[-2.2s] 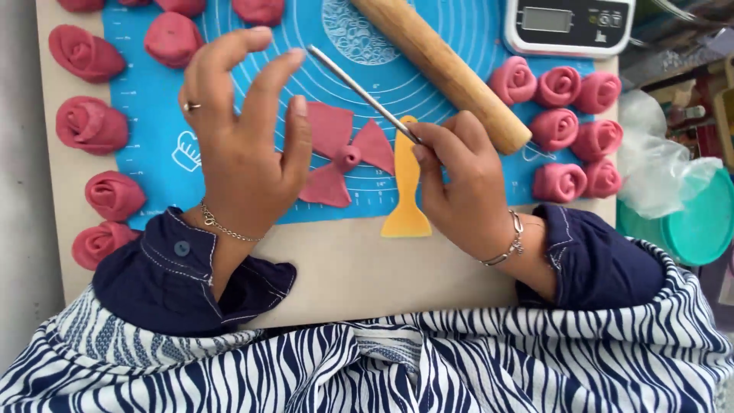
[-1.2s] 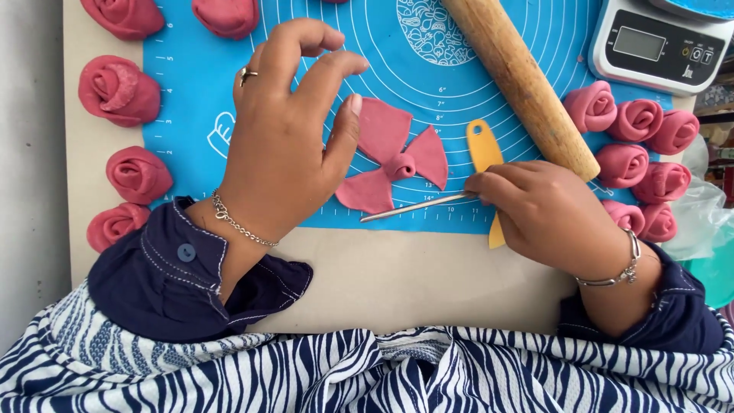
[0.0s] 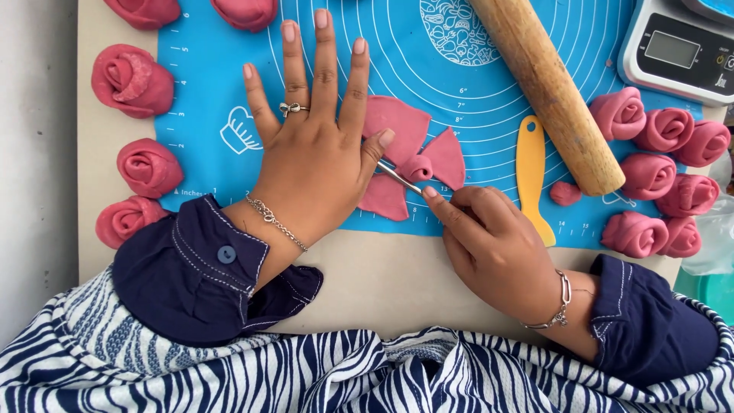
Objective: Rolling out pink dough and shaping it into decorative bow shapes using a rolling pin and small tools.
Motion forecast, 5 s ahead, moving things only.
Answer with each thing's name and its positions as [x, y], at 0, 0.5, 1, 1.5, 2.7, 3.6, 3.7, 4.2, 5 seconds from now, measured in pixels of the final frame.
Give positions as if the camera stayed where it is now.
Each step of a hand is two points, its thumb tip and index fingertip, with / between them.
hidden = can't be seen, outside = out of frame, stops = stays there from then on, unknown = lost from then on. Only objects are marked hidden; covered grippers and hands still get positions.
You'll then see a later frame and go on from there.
thin metal rod: [396, 177] [393, 179] [391, 186] [392, 183] [390, 197] [387, 199] [386, 200] [383, 197] [381, 204]
left hand: [391, 127]/[361, 44] [377, 145]/[360, 66] [372, 158]/[359, 79] [372, 141]/[353, 64] [366, 173]/[357, 96] [365, 167]/[352, 84] [364, 171]/[353, 89] [357, 159]/[338, 80] [362, 176]/[350, 94]
right hand: [449, 218]/[428, 193] [458, 211]/[426, 194] [453, 216]/[423, 198] [451, 211]/[425, 192] [454, 222]/[425, 214] [457, 217]/[424, 209] [454, 218]/[424, 210] [452, 219]/[421, 204] [446, 231]/[420, 214]

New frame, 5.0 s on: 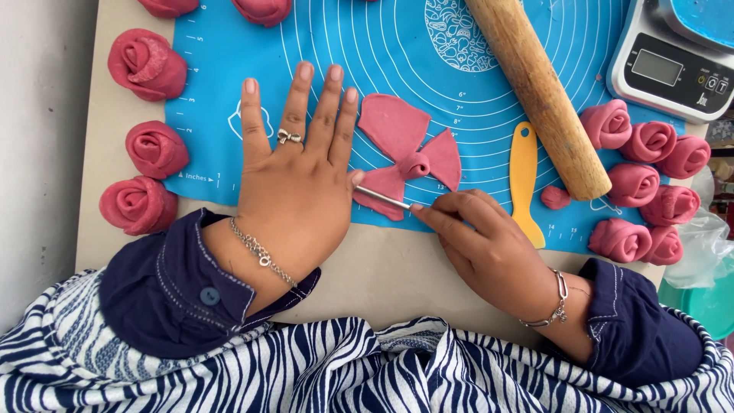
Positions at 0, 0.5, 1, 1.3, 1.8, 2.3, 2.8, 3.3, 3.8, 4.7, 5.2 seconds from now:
thin metal rod: [380, 197] [379, 197] [377, 208] [379, 210] [380, 213] [377, 211] [377, 222] [395, 180] [393, 170] [382, 178] [389, 173]
left hand: [363, 170]/[356, 90] [359, 159]/[345, 79] [359, 182]/[351, 101] [361, 191]/[352, 105] [367, 181]/[361, 104] [372, 171]/[357, 91] [371, 186]/[356, 96] [388, 137]/[362, 46] [395, 133]/[352, 39] [384, 156]/[336, 45] [396, 139]/[352, 44]
right hand: [441, 227]/[416, 208] [442, 225]/[413, 210] [435, 238]/[412, 223] [434, 243]/[408, 227] [427, 247]/[406, 229] [429, 247]/[404, 226] [421, 253]/[401, 235] [447, 218]/[431, 206] [443, 224]/[424, 201] [429, 242]/[407, 212] [437, 225]/[420, 196]

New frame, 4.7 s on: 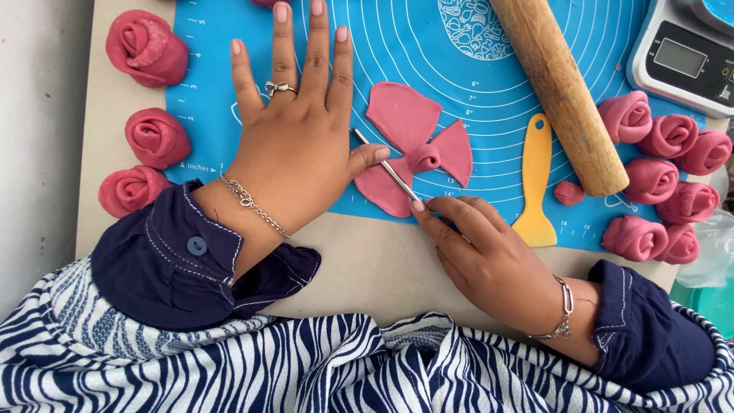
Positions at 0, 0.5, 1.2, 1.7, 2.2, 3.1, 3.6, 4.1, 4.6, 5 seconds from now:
thin metal rod: [391, 171] [398, 165] [392, 176] [377, 184] [394, 178] [384, 190] [373, 192] [368, 202] [369, 208] [472, 126]
left hand: [393, 148]/[345, 30] [405, 130]/[362, 29] [407, 146]/[373, 43] [375, 161]/[344, 54] [396, 140]/[372, 47] [397, 152]/[393, 64] [371, 147]/[360, 56] [360, 165]/[362, 68] [355, 175]/[352, 66] [412, 127]/[441, 63]
right hand: [438, 237]/[416, 206] [447, 220]/[429, 190] [443, 230]/[412, 204] [427, 258]/[390, 230] [442, 231]/[426, 202] [431, 240]/[408, 212] [430, 251]/[401, 225] [419, 260]/[389, 236] [421, 257]/[394, 233] [476, 216]/[477, 181]

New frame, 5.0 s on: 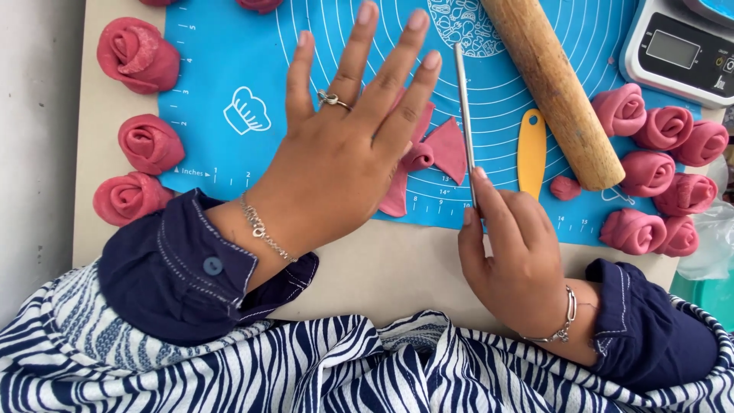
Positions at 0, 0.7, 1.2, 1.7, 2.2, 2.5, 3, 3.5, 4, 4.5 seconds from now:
thin metal rod: [467, 123] [432, 135] [433, 137] [441, 137] [442, 136] [446, 135] [451, 135] [453, 132] [456, 131] [463, 131]
left hand: [406, 125]/[433, 60] [392, 151]/[436, 122] [392, 148]/[435, 119] [397, 143]/[450, 110] [399, 142]/[447, 116] [402, 130]/[449, 102] [412, 128]/[457, 101] [417, 131]/[459, 101] [415, 119]/[460, 95] [426, 117]/[471, 93]
right hand: [473, 213]/[473, 178] [441, 223]/[439, 186] [441, 221]/[437, 184] [449, 220]/[448, 180] [450, 222]/[447, 180] [452, 223]/[449, 179] [457, 220]/[455, 184] [466, 229]/[459, 187] [475, 229]/[463, 187] [487, 233]/[473, 185]

